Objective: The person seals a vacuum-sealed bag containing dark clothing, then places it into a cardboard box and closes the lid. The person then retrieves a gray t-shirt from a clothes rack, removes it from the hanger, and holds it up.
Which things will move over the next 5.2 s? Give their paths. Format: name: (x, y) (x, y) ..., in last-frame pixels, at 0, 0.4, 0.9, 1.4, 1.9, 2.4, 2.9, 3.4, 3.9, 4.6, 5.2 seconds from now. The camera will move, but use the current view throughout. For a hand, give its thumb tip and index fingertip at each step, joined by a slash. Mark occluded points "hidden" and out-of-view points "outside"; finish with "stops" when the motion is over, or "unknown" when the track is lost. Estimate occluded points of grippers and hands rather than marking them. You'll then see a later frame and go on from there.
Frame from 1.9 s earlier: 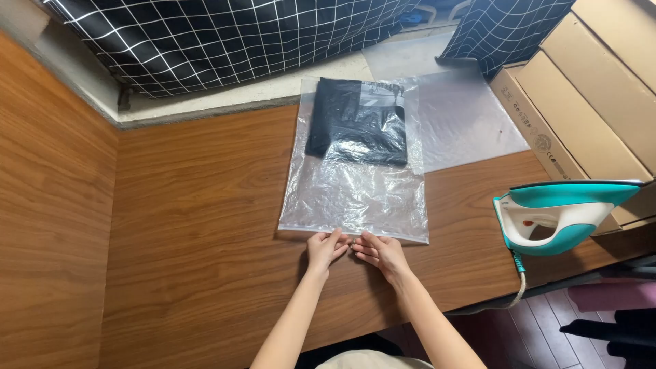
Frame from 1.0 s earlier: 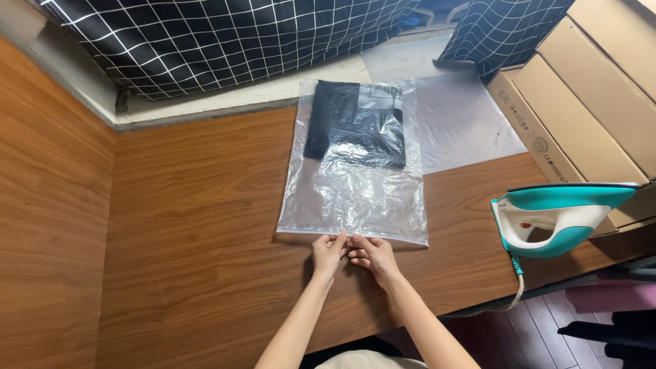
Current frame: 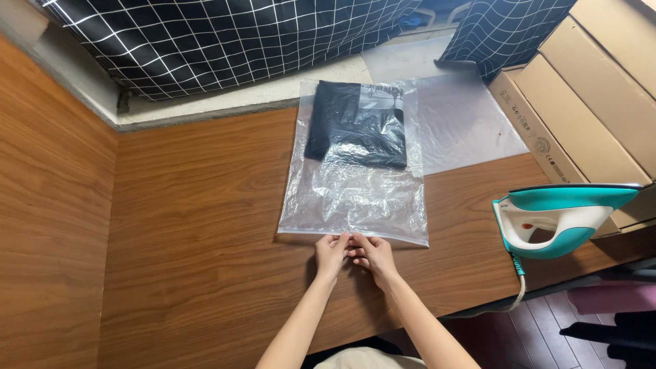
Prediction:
left hand: (348, 234)/(348, 236) (352, 234)/(351, 234) (328, 230)/(330, 235) (327, 229)/(328, 235) (362, 232)/(360, 235) (363, 232)/(362, 236) (363, 234)/(362, 238) (368, 234)/(366, 239) (366, 233)/(365, 237) (361, 227)/(359, 232) (361, 228)/(360, 231)
right hand: (352, 233)/(351, 239) (351, 235)/(352, 239) (375, 234)/(371, 239) (380, 233)/(375, 240) (383, 232)/(377, 238) (400, 233)/(392, 238) (378, 234)/(375, 241) (371, 236)/(371, 241) (373, 233)/(371, 241) (378, 226)/(377, 239) (368, 231)/(365, 229)

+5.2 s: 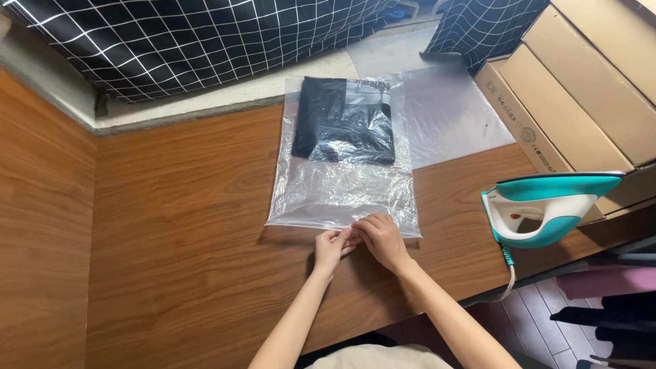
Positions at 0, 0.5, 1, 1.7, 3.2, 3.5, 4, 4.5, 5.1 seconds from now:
left hand: (351, 227)/(351, 229) (350, 231)/(348, 236) (347, 230)/(346, 234) (347, 229)/(347, 235) (349, 230)/(347, 233) (356, 234)/(355, 236) (363, 231)/(361, 236) stops
right hand: (358, 230)/(355, 227) (353, 244)/(356, 243) (357, 232)/(352, 240) (356, 232)/(353, 238) (361, 233)/(360, 237) (360, 233)/(358, 238) (369, 232)/(370, 238) (377, 232)/(376, 239) (386, 232)/(385, 239)

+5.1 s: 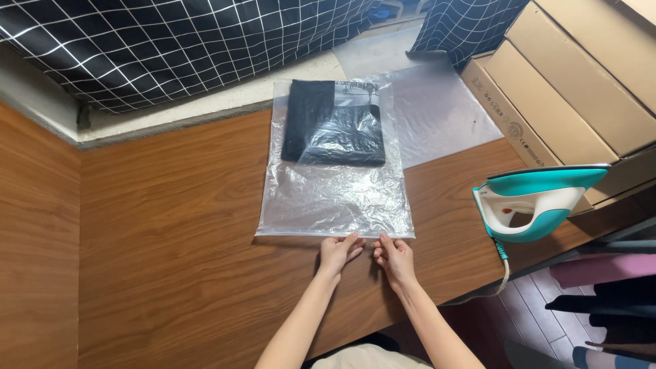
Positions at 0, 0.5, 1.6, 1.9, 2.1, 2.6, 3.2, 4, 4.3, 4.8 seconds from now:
left hand: (357, 234)/(355, 237) (359, 234)/(357, 237) (338, 233)/(338, 238) (342, 233)/(340, 238) (340, 234)/(337, 240) (306, 237)/(305, 243) (305, 237)/(306, 243) (308, 238)/(308, 243) (310, 238)/(309, 244) (297, 239)/(301, 244)
right hand: (381, 232)/(381, 240) (392, 230)/(394, 239) (424, 226)/(408, 237) (362, 230)/(359, 242) (353, 233)/(352, 242) (334, 237)/(333, 245) (318, 237)/(316, 245) (316, 237)/(316, 245) (316, 240)/(317, 249) (310, 241)/(311, 248)

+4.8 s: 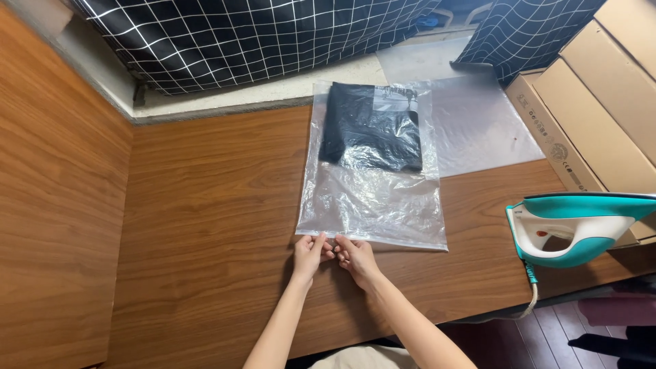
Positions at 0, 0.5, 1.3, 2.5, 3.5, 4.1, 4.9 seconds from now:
clear zip bag with folded dark clothing: (372, 161) (372, 163) (374, 163) (378, 158) (376, 160) (376, 160) (388, 162)
left hand: (322, 234)/(326, 240) (311, 232)/(320, 242) (333, 241)/(325, 230) (368, 246)/(362, 194) (330, 243)/(315, 194) (310, 241)/(287, 196) (362, 264)/(362, 239)
right hand: (335, 237)/(335, 244) (332, 234)/(331, 243) (385, 240)/(388, 235) (380, 247)/(407, 197) (427, 248)/(462, 208) (439, 249)/(472, 212) (398, 196)/(416, 177)

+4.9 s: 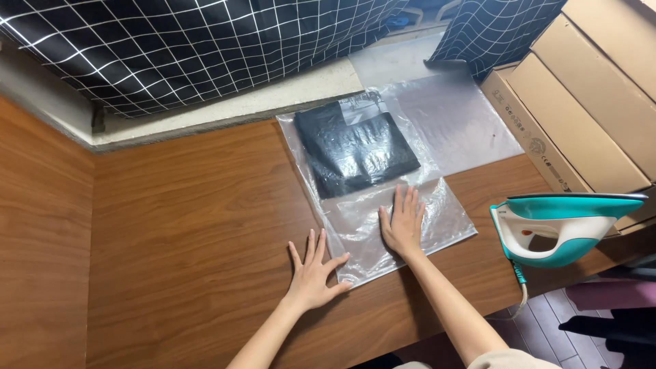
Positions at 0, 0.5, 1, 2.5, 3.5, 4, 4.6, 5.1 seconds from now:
clear zip bag with folded dark clothing: (369, 176) (383, 195) (411, 231) (425, 261) hidden hidden hidden hidden
left hand: (351, 285)/(350, 257) (337, 225)/(335, 203) (365, 259)/(364, 232) outside outside outside outside outside
right hand: (383, 208)/(400, 186) (404, 232)/(419, 214) (437, 271)/(453, 248) (346, 289)/(348, 290) outside outside outside outside

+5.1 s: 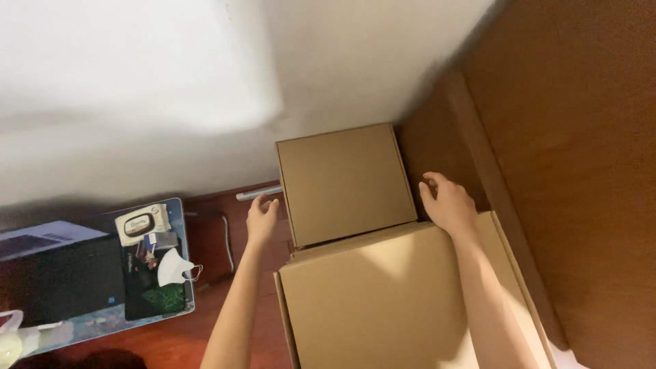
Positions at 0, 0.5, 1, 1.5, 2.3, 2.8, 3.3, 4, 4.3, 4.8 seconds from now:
flat brown cardboard box: (345, 184) (345, 184) (344, 174) (345, 175) (348, 168) (346, 172) (349, 187) (437, 269) outside outside
left hand: (276, 201)/(263, 196) (291, 209)/(281, 200) (289, 206)/(290, 196) (294, 216)/(288, 193) (294, 201)/(283, 179) (281, 188)/(272, 177) (235, 178)/(223, 167) outside outside outside
right hand: (421, 185)/(425, 177) (418, 175)/(425, 170) (420, 178)/(424, 172) (420, 179)/(424, 173) (421, 176)/(428, 172) (442, 169)/(455, 167) (482, 142)/(492, 165) outside/(606, 261) outside outside

